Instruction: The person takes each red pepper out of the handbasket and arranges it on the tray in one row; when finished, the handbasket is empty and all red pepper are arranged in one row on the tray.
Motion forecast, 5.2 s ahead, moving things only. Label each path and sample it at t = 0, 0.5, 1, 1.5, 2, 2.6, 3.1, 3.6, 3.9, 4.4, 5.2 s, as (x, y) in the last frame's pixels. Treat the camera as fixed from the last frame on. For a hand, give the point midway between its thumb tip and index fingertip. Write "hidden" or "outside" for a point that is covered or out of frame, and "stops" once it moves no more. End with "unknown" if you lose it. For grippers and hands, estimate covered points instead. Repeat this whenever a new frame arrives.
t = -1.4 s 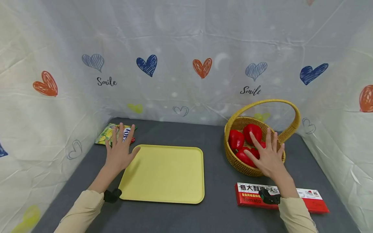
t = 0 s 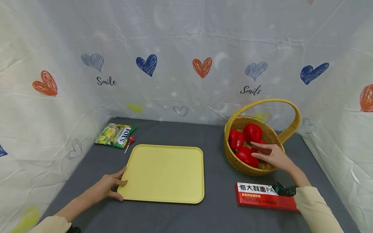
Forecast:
red bell pepper: (248, 157) (248, 157) (248, 157) (247, 156) (246, 155) (245, 152) (250, 147) (243, 149) (229, 149) (197, 150) (162, 145)
right hand: (251, 149) (246, 151) (242, 152) (243, 152) (248, 151) (249, 149) (255, 144) (249, 145) (234, 146) (199, 146) (165, 142)

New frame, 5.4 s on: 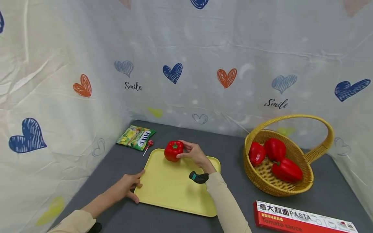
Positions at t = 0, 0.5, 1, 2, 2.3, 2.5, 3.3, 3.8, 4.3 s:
red bell pepper: (174, 151) (163, 149) (158, 148) stops
right hand: (176, 148) (164, 146) (161, 146) (203, 148) (246, 156) (266, 158) (280, 164) (284, 163) (296, 163)

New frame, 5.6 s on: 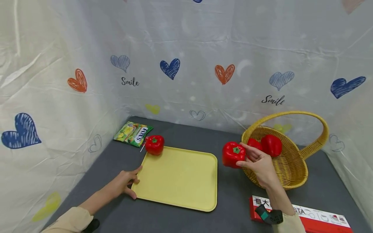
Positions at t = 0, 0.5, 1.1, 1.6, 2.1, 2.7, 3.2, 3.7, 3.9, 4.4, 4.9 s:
red bell pepper: (234, 155) (208, 155) (187, 149) (175, 148) (172, 147) stops
right hand: (238, 152) (210, 152) (189, 147) (177, 146) (174, 144) (173, 144) (174, 144) (177, 145) (189, 146) (257, 149) (265, 143)

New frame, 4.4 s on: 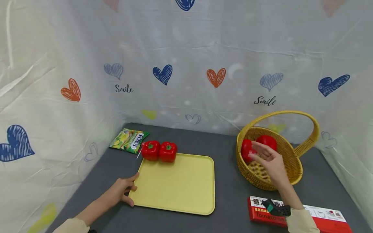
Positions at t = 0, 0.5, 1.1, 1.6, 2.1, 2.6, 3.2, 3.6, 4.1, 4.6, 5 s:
red bell pepper: (248, 151) (248, 151) (248, 151) (249, 151) (250, 152) (255, 153) (246, 156) (224, 157) (207, 157) (198, 156) (191, 154)
right hand: (251, 149) (259, 143) (255, 146) (254, 148) (254, 149) (260, 149) (250, 153) (227, 155) (209, 154) (200, 153) (193, 151)

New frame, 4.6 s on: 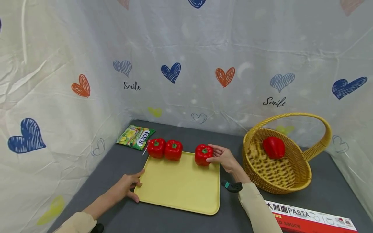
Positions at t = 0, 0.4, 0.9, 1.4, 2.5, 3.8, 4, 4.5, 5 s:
red bell pepper: (204, 155) (197, 153) (192, 153) stops
red bell pepper: (274, 148) (274, 148) (274, 148) (274, 148) (274, 148) (269, 149) (268, 149) (266, 151) (268, 154)
right hand: (206, 152) (198, 150) (193, 150) (193, 150) (276, 144) (274, 146) (272, 147) (269, 147) (273, 150)

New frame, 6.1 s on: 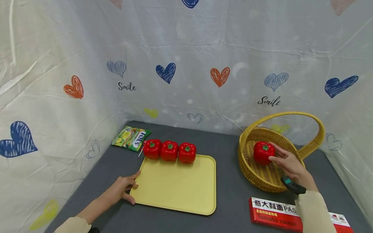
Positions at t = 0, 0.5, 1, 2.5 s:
red bell pepper: (264, 153) (263, 156) (237, 159) hidden
right hand: (269, 149) (267, 153) (241, 156) unknown

